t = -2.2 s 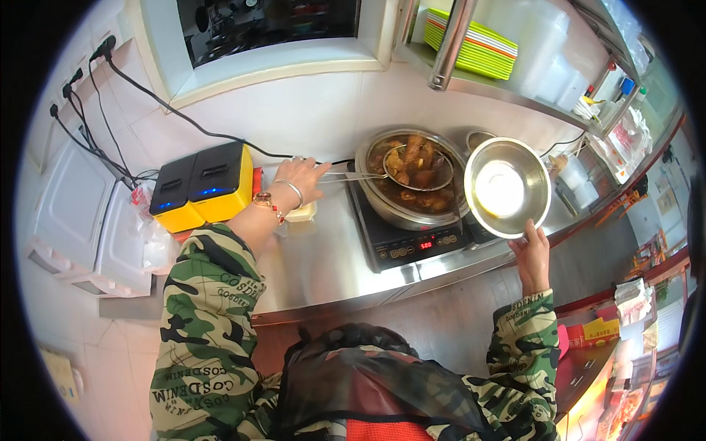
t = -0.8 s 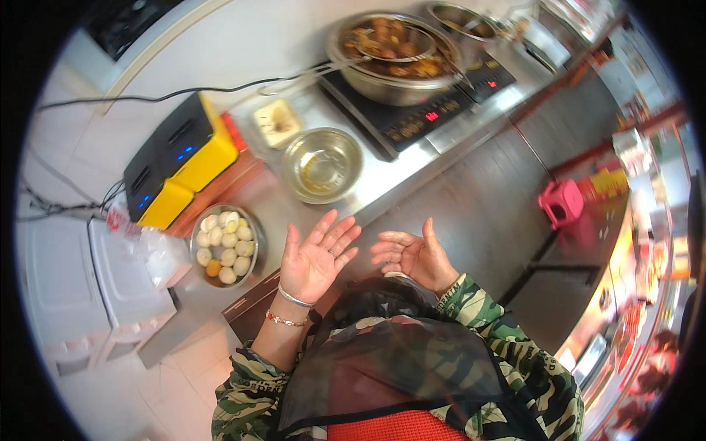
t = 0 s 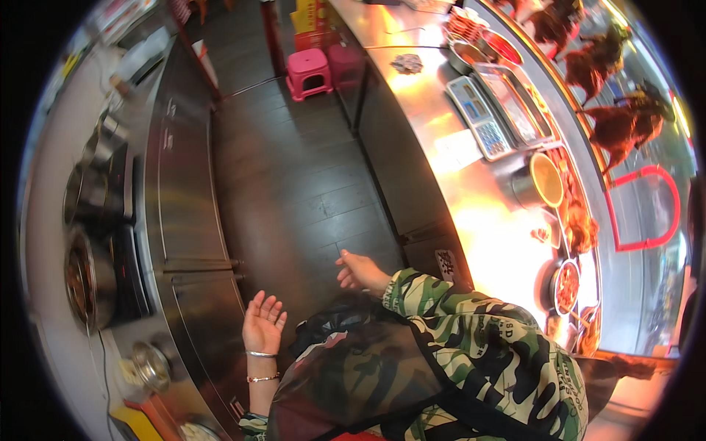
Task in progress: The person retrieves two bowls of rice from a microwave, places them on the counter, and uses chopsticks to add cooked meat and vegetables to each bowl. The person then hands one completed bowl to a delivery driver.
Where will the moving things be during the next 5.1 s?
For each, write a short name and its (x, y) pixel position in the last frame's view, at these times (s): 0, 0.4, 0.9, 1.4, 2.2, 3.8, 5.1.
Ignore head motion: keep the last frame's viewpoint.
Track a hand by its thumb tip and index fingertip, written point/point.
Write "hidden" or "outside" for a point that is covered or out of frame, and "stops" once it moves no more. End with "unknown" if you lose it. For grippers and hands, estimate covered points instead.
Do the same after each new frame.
zigzag-patterned cleaning cloth: (406, 64) (406, 64) (406, 64) (410, 69) (422, 101) (416, 96) (421, 85)
left hand: (249, 303)/(262, 294) (336, 209)/(341, 205) (364, 131)/(363, 133) (402, 77)/(409, 66) (417, 92)/(429, 101) (376, 64)/(380, 64) (399, 96)/(401, 97)
right hand: (344, 250)/(338, 265) (427, 195)/(414, 209) (438, 163)/(427, 170) (420, 167)/(414, 172) (419, 99)/(437, 94) (426, 86)/(423, 92) (395, 153)/(395, 154)

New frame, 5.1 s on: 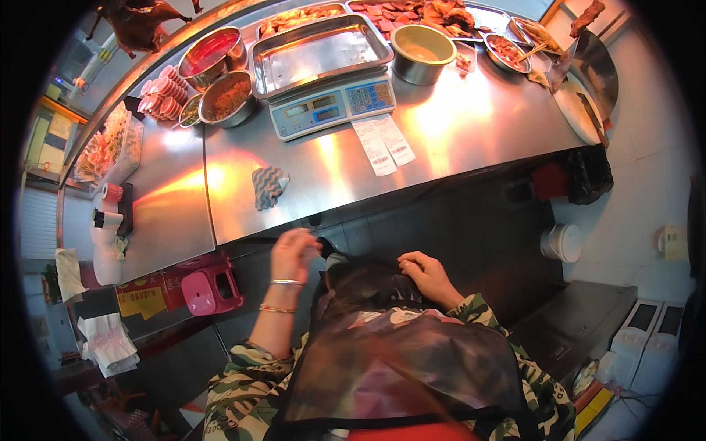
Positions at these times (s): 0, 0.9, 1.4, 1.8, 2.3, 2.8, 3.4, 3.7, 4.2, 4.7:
long metal S-hook: hidden (529, 296) (513, 235) (494, 216) (490, 224) (490, 232) (488, 229) stops
left hand: (303, 236)/(303, 231) (476, 270)/(475, 273) (396, 206)/(398, 207) (344, 181)/(348, 180) (386, 214)/(389, 215) (389, 222)/(391, 222) stops
right hand: (405, 263)/(401, 259) (513, 298)/(507, 299) (500, 247)/(492, 250) (482, 236)/(474, 239) (477, 246)/(469, 248) (477, 252)/(468, 255) (474, 248)/(466, 251) stops

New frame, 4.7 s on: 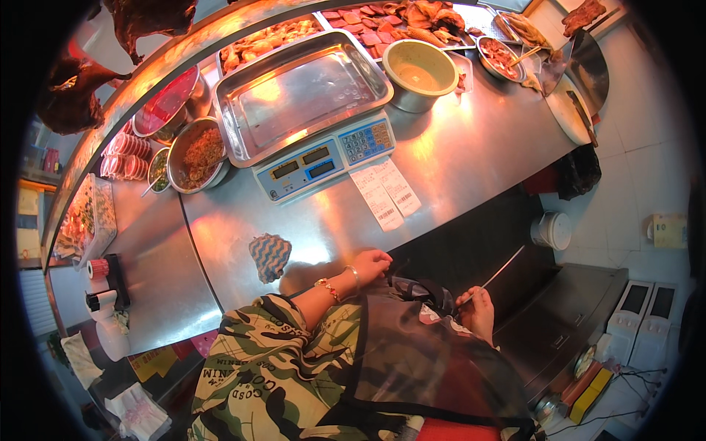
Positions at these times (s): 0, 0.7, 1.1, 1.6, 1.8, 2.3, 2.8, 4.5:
long metal S-hook: (495, 275) (502, 286) (526, 330) (549, 381) (562, 390) (600, 425) outside hidden
left hand: (389, 264)/(390, 262) (398, 271)/(399, 269) (451, 298)/(451, 294) (575, 380)/(580, 379) unknown
right hand: (478, 289)/(471, 292) (483, 301)/(476, 302) (511, 336)/(506, 335) (535, 381)/(530, 379) (550, 391)/(545, 388) (588, 423)/(584, 421) outside (642, 385)/(648, 381)

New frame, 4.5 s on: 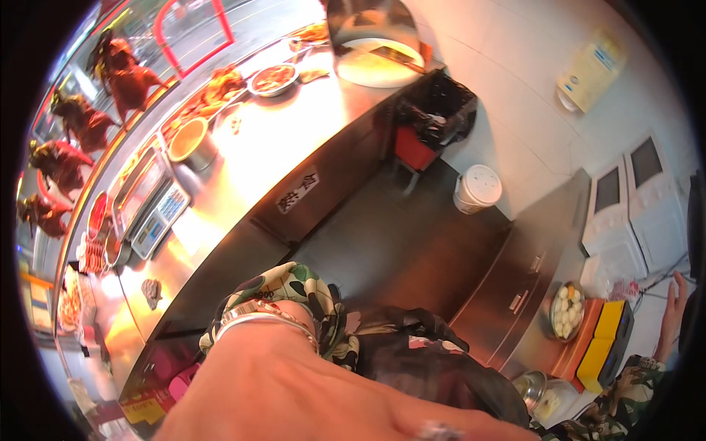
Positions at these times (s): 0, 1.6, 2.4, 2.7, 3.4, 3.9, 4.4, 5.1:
left hand: outside (123, 217)/(125, 199) (176, 189)/(178, 184) (174, 183)/(177, 180) (146, 208)/(153, 202) (95, 224)/(101, 207) (42, 311)/(34, 280) (188, 292)/(188, 294)

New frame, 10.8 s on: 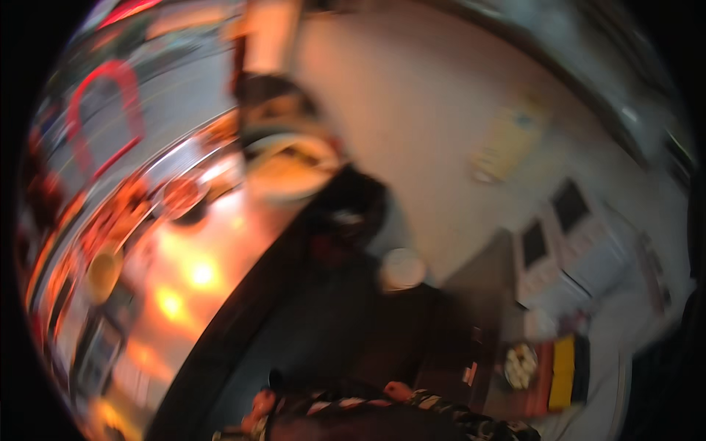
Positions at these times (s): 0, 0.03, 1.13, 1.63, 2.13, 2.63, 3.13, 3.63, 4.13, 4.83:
white microwave door: (535, 245) (535, 245) (535, 245) (535, 245) (535, 245) (535, 245) (535, 245) (535, 245) (533, 249) (498, 235)
white microwave door: (570, 206) (570, 206) (570, 206) (570, 206) (559, 207) (536, 174) stops
black bowl of rice with toppings: hidden hidden hidden hidden (588, 222) (588, 222) (583, 238) (550, 214) (494, 224) (443, 233)
left hand: (272, 392)/(270, 394) (273, 385)/(271, 387) (381, 308)/(378, 306) (542, 262)/(542, 254) (542, 223)/(540, 218) (563, 224)/(565, 219) (580, 238)/(577, 236) (529, 219)/(535, 218) (467, 225)/(473, 229) (419, 231)/(419, 240)
right hand: (381, 391)/(384, 391) (383, 390)/(386, 391) (412, 382)/(410, 385) (469, 339)/(466, 342) (477, 327)/(475, 328) (479, 306)/(476, 308) (474, 325)/(471, 327) (503, 282)/(505, 284) (523, 274)/(524, 275) (536, 274)/(530, 274)

